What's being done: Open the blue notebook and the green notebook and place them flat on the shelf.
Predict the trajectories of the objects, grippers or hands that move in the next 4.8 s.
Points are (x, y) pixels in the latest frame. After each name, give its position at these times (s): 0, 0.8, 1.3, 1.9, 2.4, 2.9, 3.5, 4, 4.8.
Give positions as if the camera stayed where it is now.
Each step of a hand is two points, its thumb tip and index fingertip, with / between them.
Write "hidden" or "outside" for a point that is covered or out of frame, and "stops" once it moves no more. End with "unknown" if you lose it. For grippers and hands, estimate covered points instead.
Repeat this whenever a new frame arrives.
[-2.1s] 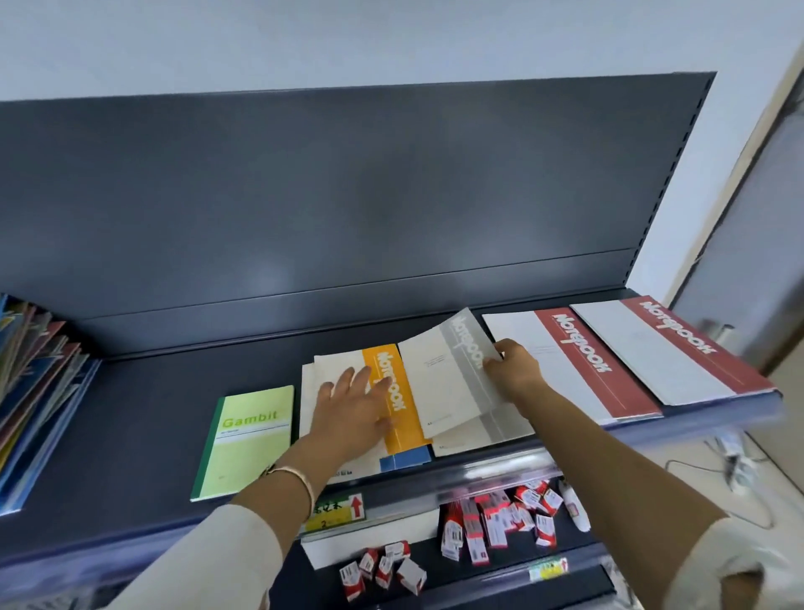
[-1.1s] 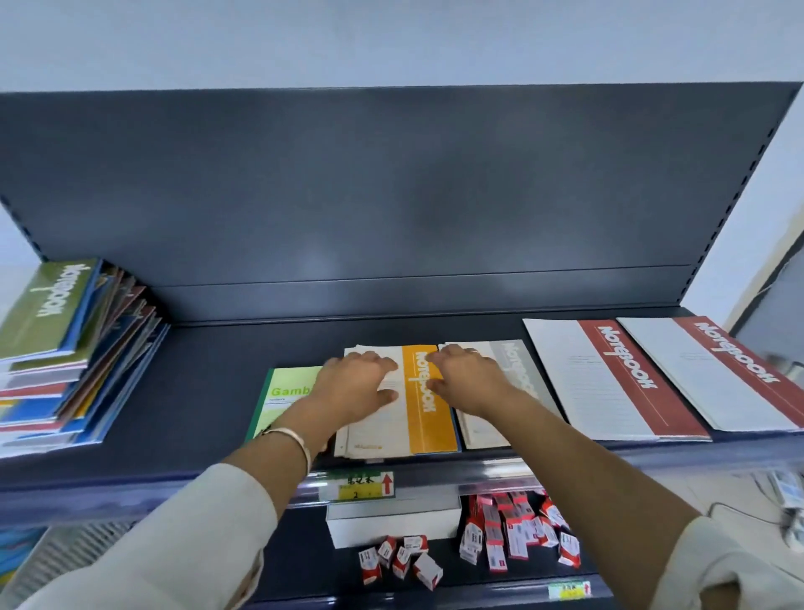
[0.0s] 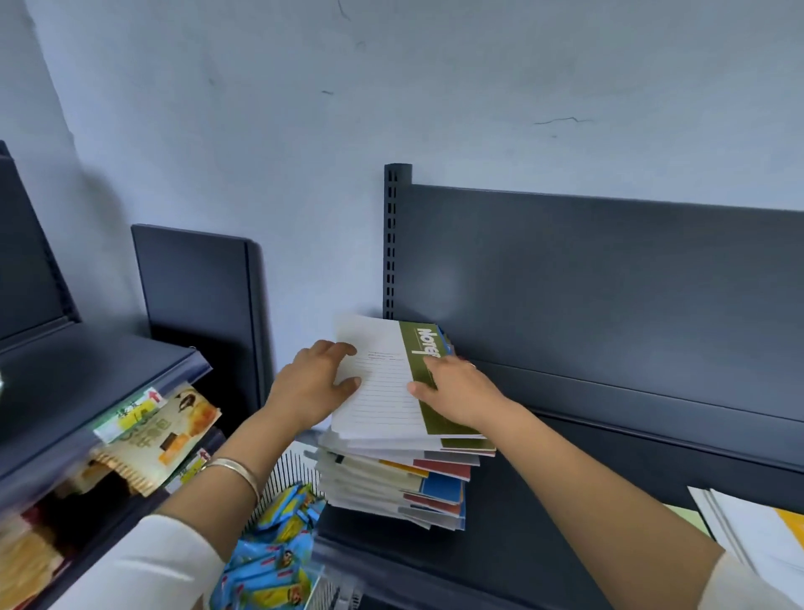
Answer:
large notebook with olive green band: (396, 377) (410, 386) (444, 395) (503, 389) outside outside outside outside outside
large notebook with blue band: hidden (345, 421) (360, 384) (413, 345) outside outside outside outside outside
left hand: (359, 373)/(355, 343) (379, 354)/(385, 317) (346, 372)/(341, 375) (400, 326)/(404, 302) outside outside outside outside outside
right hand: (406, 382)/(420, 365) (456, 371)/(466, 364) (469, 375)/(478, 373) (556, 385)/(554, 387) outside outside outside outside outside

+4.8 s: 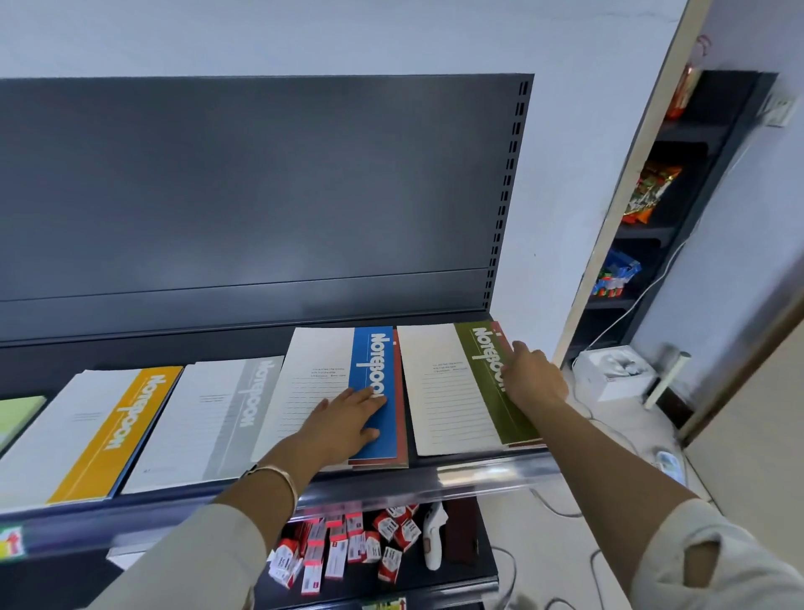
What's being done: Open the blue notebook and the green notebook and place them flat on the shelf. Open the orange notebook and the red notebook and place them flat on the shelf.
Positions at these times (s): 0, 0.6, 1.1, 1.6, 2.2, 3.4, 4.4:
large notebook with blue band: (333, 396) (341, 399) (299, 401) stops
left hand: (377, 427)/(384, 390) (394, 433)/(397, 395) (152, 384)/(159, 355) outside outside outside outside
right hand: (498, 363)/(512, 349) (442, 407)/(448, 375) (266, 362)/(267, 333) outside outside outside outside

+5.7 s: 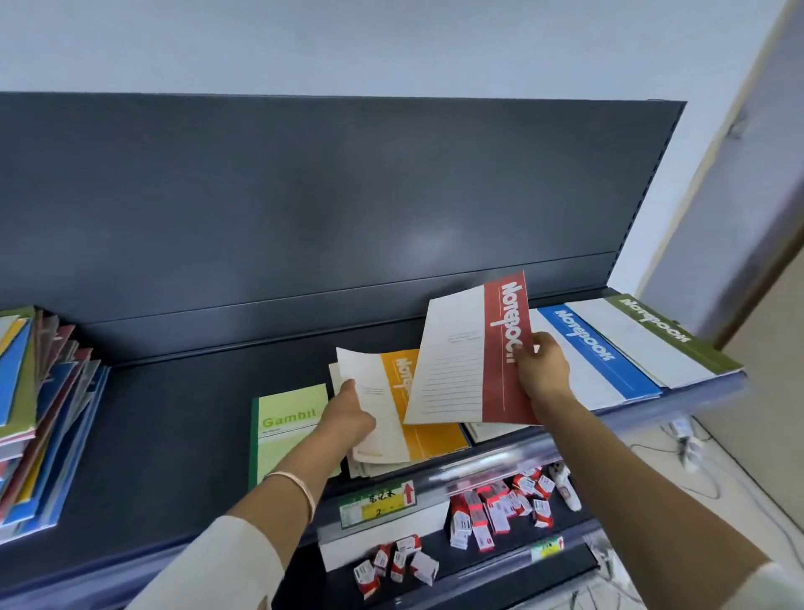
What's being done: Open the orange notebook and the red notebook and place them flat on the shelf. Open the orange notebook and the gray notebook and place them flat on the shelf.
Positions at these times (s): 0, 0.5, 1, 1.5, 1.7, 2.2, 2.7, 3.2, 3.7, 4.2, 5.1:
large notebook with red band: (471, 355) (492, 374) (540, 350) (540, 368) (541, 367) (531, 339) stops
white notebook with orange band: hidden hidden hidden hidden hidden hidden hidden hidden (6, 415) (6, 415) outside
left hand: (365, 415)/(349, 377) (409, 418)/(408, 411) (504, 354)/(500, 341) (569, 377)/(552, 347) (573, 376)/(555, 348) (496, 339)/(486, 318) outside outside outside outside outside
right hand: (518, 339)/(521, 336) (534, 351)/(536, 350) (595, 324)/(592, 325) (596, 351)/(595, 328) (579, 376)/(561, 352) (520, 335)/(501, 311) (102, 368)/(74, 322) outside outside outside outside

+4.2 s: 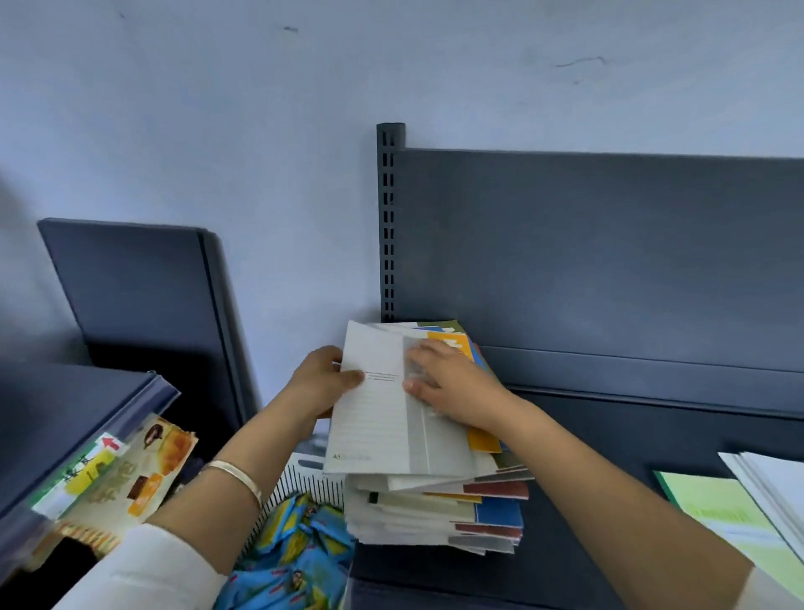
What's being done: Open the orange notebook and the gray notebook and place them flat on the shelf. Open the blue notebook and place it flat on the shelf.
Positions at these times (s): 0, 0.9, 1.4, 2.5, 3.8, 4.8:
white notebook with gray band: (396, 402) (469, 332) (464, 341) outside outside outside
white notebook with orange band: (452, 346) (422, 402) (394, 385) outside (796, 531) (802, 507)
left hand: (360, 370)/(358, 366) (412, 360)/(384, 328) (358, 348)/(348, 319) outside outside (663, 461)/(638, 434)
right hand: (403, 377)/(404, 351) (500, 336)/(504, 326) (501, 342)/(501, 334) outside outside (740, 442)/(705, 402)

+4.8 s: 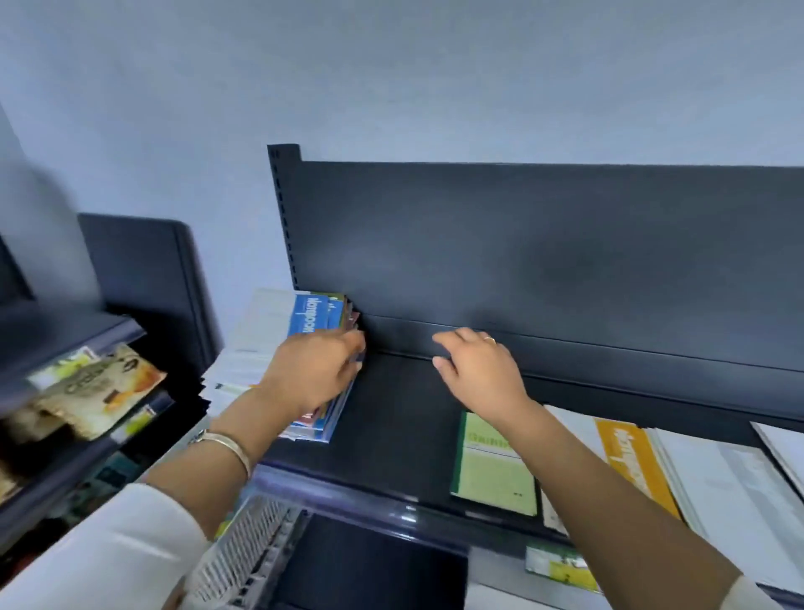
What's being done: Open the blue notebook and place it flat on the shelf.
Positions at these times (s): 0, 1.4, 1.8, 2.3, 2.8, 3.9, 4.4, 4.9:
small notebook with blue band: (283, 325) (259, 310) (285, 292) (328, 304) (311, 303) (745, 448) (722, 461) (746, 504)
small notebook with blue band: hidden (263, 346) (263, 346) (261, 330) (249, 328) (604, 431) (603, 475) (603, 478)
left hand: (360, 354)/(361, 342) (232, 298)/(233, 296) (240, 282)/(256, 290) (269, 324)/(253, 302) (247, 319)/(245, 309) (567, 400)/(577, 368) (579, 447)/(579, 406) (664, 504)/(658, 463)
right hand: (435, 354)/(433, 332) (274, 312)/(289, 292) (314, 291)/(319, 288) (352, 296)/(358, 297) (337, 294)/(343, 296) outside (782, 462)/(788, 457) (788, 491)/(799, 481)

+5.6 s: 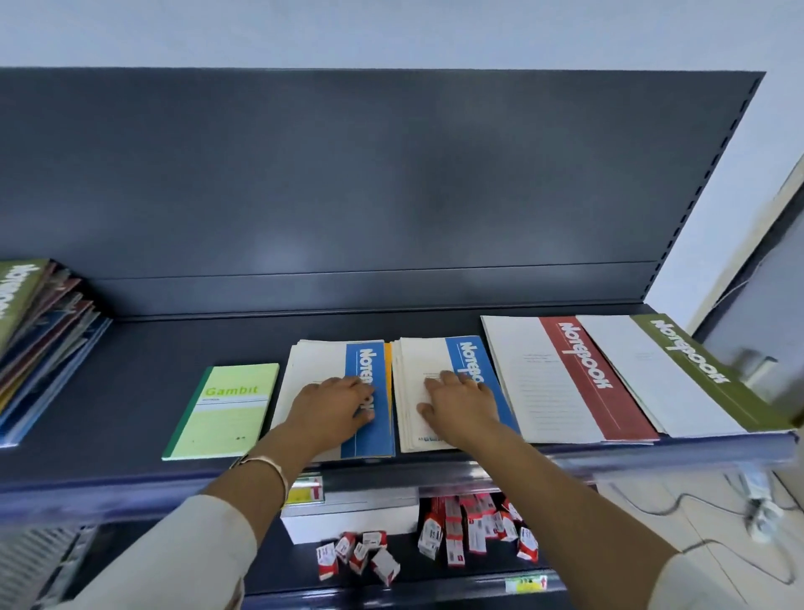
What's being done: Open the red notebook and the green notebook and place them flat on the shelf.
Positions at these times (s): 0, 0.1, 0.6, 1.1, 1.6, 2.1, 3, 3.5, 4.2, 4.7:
small notebook with blue band: (339, 400) (344, 384) stops
large notebook with olive green band: (13, 296) (13, 296) (13, 296) (13, 296) outside outside (77, 278) (83, 255) (534, 350) (726, 359)
large notebook with red band: hidden hidden hidden hidden hidden outside outside outside (379, 334) (545, 328)
left hand: (374, 409)/(374, 381) (360, 396)/(359, 375) (37, 350)/(39, 320) outside outside outside outside outside (349, 302)/(356, 258) (523, 296)/(518, 241)
right hand: (420, 401)/(430, 378) (413, 391)/(422, 372) (154, 336)/(161, 307) outside outside outside (23, 264)/(17, 264) (31, 242)/(23, 246) (595, 385)/(598, 380) outside

